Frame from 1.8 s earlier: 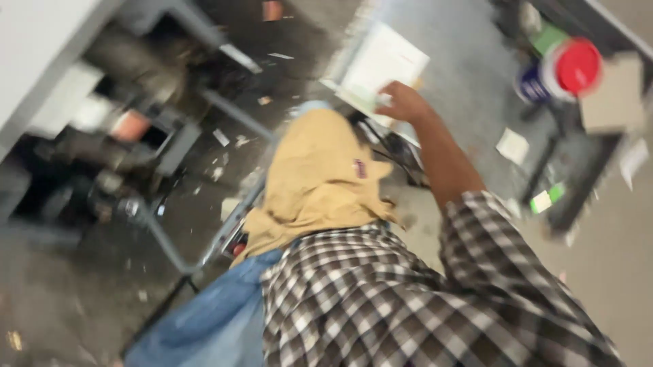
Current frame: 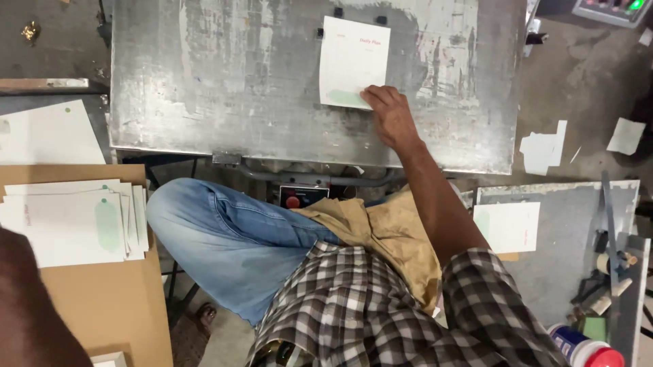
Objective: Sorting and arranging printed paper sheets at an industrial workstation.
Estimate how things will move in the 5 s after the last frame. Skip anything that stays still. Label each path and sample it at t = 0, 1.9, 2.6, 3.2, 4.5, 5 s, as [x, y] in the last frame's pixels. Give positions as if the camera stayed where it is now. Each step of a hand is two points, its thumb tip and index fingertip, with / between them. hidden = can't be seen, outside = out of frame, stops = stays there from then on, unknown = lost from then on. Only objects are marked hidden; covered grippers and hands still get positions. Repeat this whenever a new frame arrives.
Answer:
white printed sheet with green patch: [354, 62] hidden [386, 61] [381, 76] [72, 238] [72, 238]
white printed sheet with green patch: [507, 227] [539, 230] [535, 225] [566, 199] hidden hidden
white printed sheet with green patch: hidden hidden hidden [539, 228] [539, 228] [552, 225]
left hand: [14, 225]/[21, 216] [97, 192]/[86, 175] [371, 122]/[368, 91] [347, 93]/[354, 89] unknown
right hand: [379, 112]/[364, 94] [484, 242]/[498, 230] [490, 236]/[500, 227] [532, 222]/[535, 212] [432, 85]/[442, 60] [491, 242]/[524, 231]

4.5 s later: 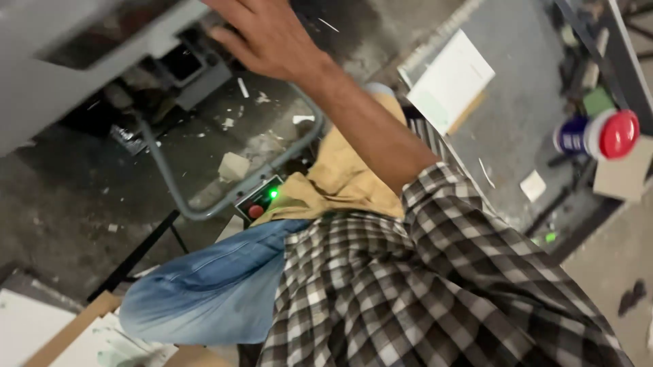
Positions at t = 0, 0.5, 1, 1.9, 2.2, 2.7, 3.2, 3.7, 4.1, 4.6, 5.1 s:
white printed sheet with green patch: [451, 81] [466, 75] [480, 61] [215, 63] [183, 79] [186, 67] [193, 73] stops
right hand: [231, 37]/[212, 6] [429, 125]/[451, 94] [470, 88]/[470, 71] [265, 96]/[234, 87] [234, 104]/[205, 96] [221, 106]/[195, 88] [165, 90]/[167, 63] [314, 188]/[293, 148] [322, 195]/[310, 155] [337, 168]/[321, 154] [333, 159]/[323, 147]

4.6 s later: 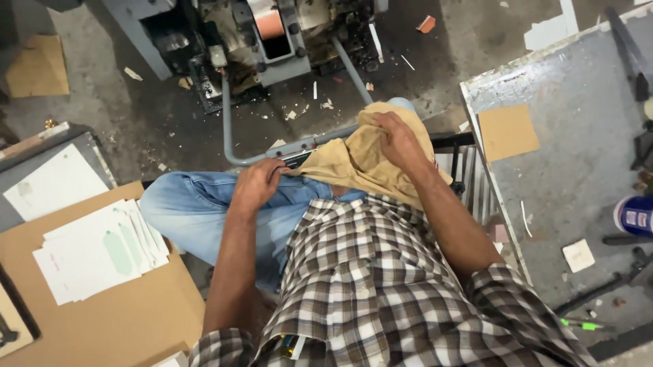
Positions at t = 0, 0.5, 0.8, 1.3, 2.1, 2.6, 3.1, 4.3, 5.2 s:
tan cloth: [372, 158] [377, 159] [365, 155] [383, 160] [427, 101] [605, 148] [562, 175] stops
left hand: [281, 170]/[283, 165] [285, 170]/[285, 163] [286, 169]/[287, 163] [294, 173]/[295, 165] [292, 167]/[295, 146] [337, 98]/[346, 74] [401, 110]/[385, 117] [365, 100]/[353, 75] [364, 104]/[351, 79]
right hand: [384, 134]/[373, 115] [382, 129]/[377, 114] [379, 134]/[377, 121] [390, 122]/[389, 110] [482, 84]/[493, 75] [589, 186]/[603, 175] [474, 204]/[493, 184] [469, 213]/[485, 195] [470, 217]/[486, 198]

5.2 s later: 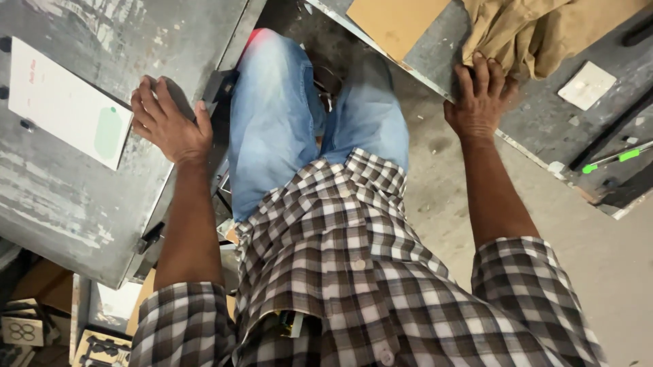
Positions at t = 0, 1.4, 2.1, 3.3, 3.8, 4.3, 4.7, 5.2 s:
left hand: [200, 98]/[159, 79] [204, 100]/[164, 82] [205, 104]/[165, 87] [207, 106]/[167, 87] [207, 99]/[168, 74] [225, 100]/[187, 78] [229, 102]/[191, 83] [232, 108]/[195, 87]
right hand: [451, 104]/[459, 73] [453, 102]/[463, 71] [451, 106]/[462, 72] [449, 117]/[461, 85] [442, 116]/[465, 82] [452, 102]/[468, 67] [467, 88]/[467, 63] [461, 88]/[460, 73]

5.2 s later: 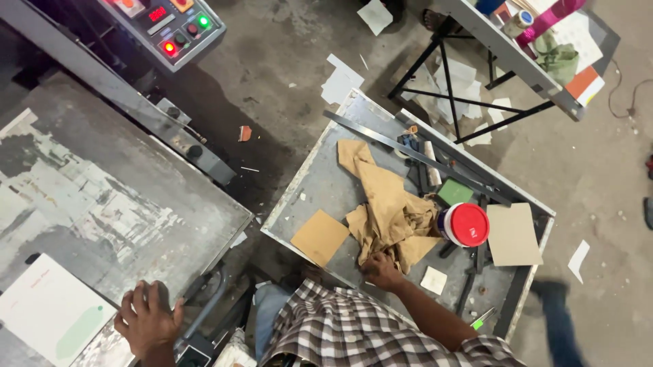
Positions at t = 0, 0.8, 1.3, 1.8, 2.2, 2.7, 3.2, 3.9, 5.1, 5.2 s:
left hand: [181, 301]/[155, 284] [188, 306]/[163, 290] [190, 300]/[164, 283] [197, 321]/[171, 306] [190, 329]/[163, 319] [203, 156]/[196, 141] [204, 81]/[201, 66] [203, 80]/[199, 71] outside outside
right hand: [366, 280]/[362, 270] [374, 272]/[372, 268] [379, 268]/[375, 265] [365, 255]/[364, 248] [347, 252]/[344, 245] [345, 243]/[349, 237] [344, 239]/[346, 228] [340, 240]/[344, 229] [330, 254]/[325, 244] [332, 260]/[327, 250]

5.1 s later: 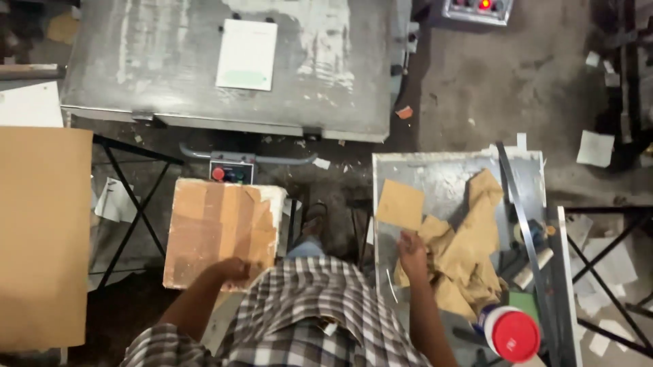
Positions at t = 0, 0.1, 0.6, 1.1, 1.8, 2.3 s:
left hand: [250, 271]/[248, 267] [252, 280]/[251, 274] [277, 235]/[273, 222] [256, 324]/[252, 316] outside [167, 363]/[168, 352]
right hand: [398, 238]/[402, 229] [395, 243]/[399, 235] [385, 244]/[384, 236] [382, 248]/[381, 242] [291, 254]/[291, 246] [319, 257]/[325, 248]

